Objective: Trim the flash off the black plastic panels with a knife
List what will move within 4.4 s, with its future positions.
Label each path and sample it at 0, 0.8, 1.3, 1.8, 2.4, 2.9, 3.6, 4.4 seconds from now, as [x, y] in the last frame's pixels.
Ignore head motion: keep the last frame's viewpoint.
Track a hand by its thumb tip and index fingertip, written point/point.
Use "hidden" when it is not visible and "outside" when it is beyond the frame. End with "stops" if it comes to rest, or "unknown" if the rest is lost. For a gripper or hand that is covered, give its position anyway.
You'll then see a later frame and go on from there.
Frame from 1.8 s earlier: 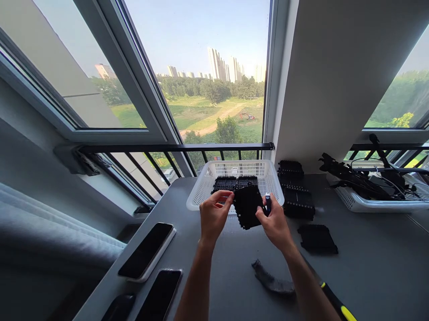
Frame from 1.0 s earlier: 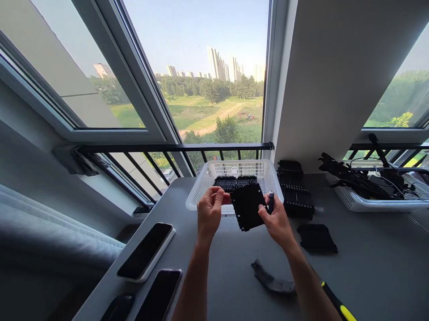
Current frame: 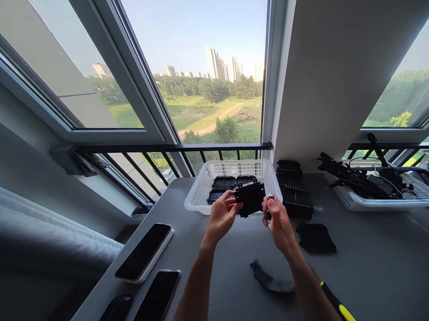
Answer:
black plastic panel: [250, 199] [260, 200] [258, 200] [248, 194] [244, 205] [257, 191] [253, 186] [261, 191]
blue lighter: [269, 209] [261, 216] [263, 213] [276, 207] [278, 199] [290, 199] [263, 210] [256, 217]
left hand: [245, 203]/[240, 198] [250, 210]/[249, 204] [249, 208]/[248, 204] [241, 199]/[237, 192] [233, 199]/[237, 190] [244, 201]/[240, 189] [242, 200]/[236, 190] [244, 202]/[241, 191]
right hand: [268, 199]/[268, 208] [260, 207]/[260, 216] [265, 202]/[264, 212] [267, 199]/[271, 209] [262, 203]/[274, 203] [273, 195]/[282, 200] [265, 197]/[261, 210] [258, 202]/[256, 215]

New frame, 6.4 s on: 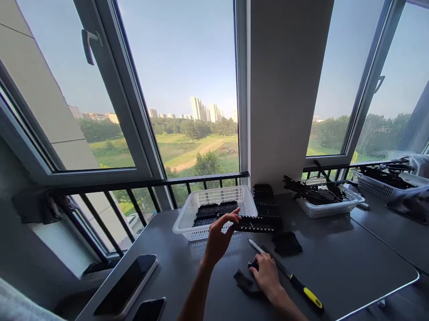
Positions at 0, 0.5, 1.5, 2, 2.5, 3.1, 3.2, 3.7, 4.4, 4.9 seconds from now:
black plastic panel: [255, 224] [252, 224] [234, 222] [227, 217] [226, 215] [237, 214] [239, 213] [236, 212] stops
flat file with yellow and black handle: [290, 276] [290, 276] [293, 279] [291, 261] [255, 212] [259, 207] [261, 205] [255, 204] [245, 214] [248, 213]
left hand: [236, 225]/[237, 225] [234, 223]/[237, 225] [227, 216]/[223, 207] [220, 213]/[215, 206] [221, 212]/[214, 207] [234, 212]/[226, 205] [237, 213]/[230, 206] [234, 211]/[226, 208] stops
right hand: [252, 266]/[252, 262] [268, 223]/[267, 226] [290, 277]/[288, 271] [289, 258]/[288, 265] [248, 215]/[249, 214] [247, 209]/[248, 209] [249, 207]/[250, 208] [249, 203]/[250, 207] [238, 213]/[251, 215] [243, 210]/[254, 214]

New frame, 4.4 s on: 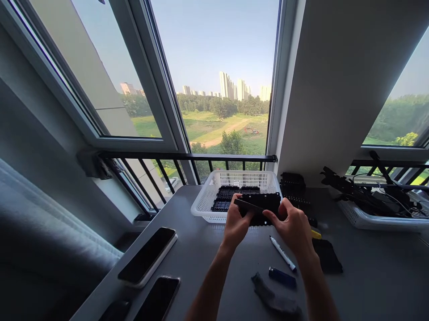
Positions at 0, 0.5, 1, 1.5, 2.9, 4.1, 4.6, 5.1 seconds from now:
flat file with yellow and black handle: [276, 217] [280, 215] [287, 211] [292, 210] [292, 207] [288, 213] [289, 212] [283, 213]
right hand: [265, 211]/[281, 217] [272, 208]/[286, 216] [278, 205]/[289, 215] [280, 203]/[292, 215] [282, 202]/[294, 215] [282, 203]/[296, 216] [283, 203]/[298, 216] [276, 206]/[291, 218]

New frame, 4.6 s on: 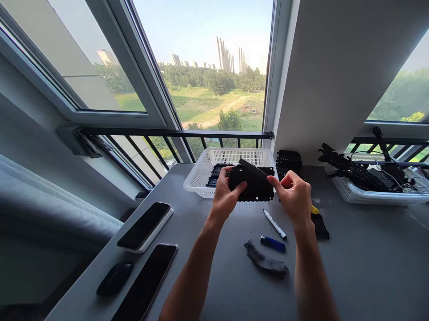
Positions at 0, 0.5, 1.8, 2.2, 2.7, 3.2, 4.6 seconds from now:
black plastic panel: [252, 184] [252, 183] [253, 185] [252, 189] [253, 192] [242, 174] [248, 187]
flat file with yellow and black handle: [278, 185] [271, 187] [289, 178] [280, 180] [284, 181] [276, 188] [262, 191]
left hand: [248, 182]/[237, 171] [248, 182]/[238, 171] [249, 183]/[241, 171] [250, 186]/[243, 173] [251, 179]/[245, 176] [227, 169]/[227, 164] [251, 186]/[243, 177]
right hand: [273, 178]/[288, 191] [265, 180]/[281, 192] [279, 175]/[287, 182] [266, 179]/[272, 177] [267, 182]/[271, 182] [259, 187]/[263, 175] [255, 183]/[258, 200]

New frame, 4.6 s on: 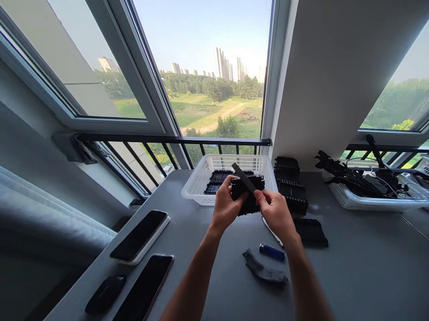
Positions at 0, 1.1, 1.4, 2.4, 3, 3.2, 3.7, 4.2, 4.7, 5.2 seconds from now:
black plastic panel: [247, 194] [245, 193] [248, 195] [246, 194] [251, 197] [256, 204] [251, 199] [245, 189] stops
flat file with yellow and black handle: [261, 199] [280, 191] [257, 198] [270, 194] [283, 190] [280, 191] [275, 193] [276, 192] [284, 187] [274, 194]
left hand: [251, 194]/[242, 185] [247, 191]/[238, 183] [252, 193]/[244, 185] [248, 192]/[239, 185] [251, 197]/[247, 182] [255, 204]/[259, 187] [250, 196]/[241, 186] [242, 186]/[223, 182] [248, 190]/[238, 181] [246, 189]/[236, 181]
right hand: [255, 191]/[257, 208] [274, 185]/[273, 198] [253, 194]/[256, 210] [267, 189]/[267, 202] [274, 182]/[274, 191] [267, 183]/[271, 188] [260, 188]/[265, 192] [262, 189]/[262, 190] [283, 180]/[282, 198] [266, 187]/[278, 199]

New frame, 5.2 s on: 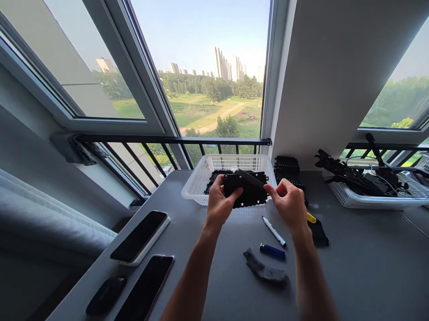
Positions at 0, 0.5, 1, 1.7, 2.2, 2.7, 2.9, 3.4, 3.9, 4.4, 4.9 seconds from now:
black plastic panel: [245, 189] [245, 189] [243, 189] [245, 189] [244, 188] [247, 191] [246, 190] [246, 190] [246, 191] [254, 196] [254, 196]
flat file with yellow and black handle: [274, 193] [276, 192] [283, 191] [272, 195] [278, 192] [266, 199] [271, 197] [290, 192] [295, 187] [288, 186] [285, 191]
left hand: [246, 188]/[235, 180] [245, 188]/[235, 179] [244, 188]/[234, 179] [244, 188]/[234, 180] [244, 188]/[234, 179] [248, 191]/[239, 181] [247, 190]/[238, 180] [245, 189]/[236, 179] [246, 190]/[236, 179] [253, 196]/[244, 182] [247, 184]/[243, 178]
right hand: [266, 186]/[278, 198] [267, 186]/[279, 199] [273, 183]/[284, 197] [266, 186]/[278, 199] [270, 184]/[281, 198] [255, 192]/[269, 203] [262, 191]/[275, 202] [279, 184]/[290, 198] [287, 181]/[292, 192] [275, 187]/[276, 186] [273, 188]/[273, 190]

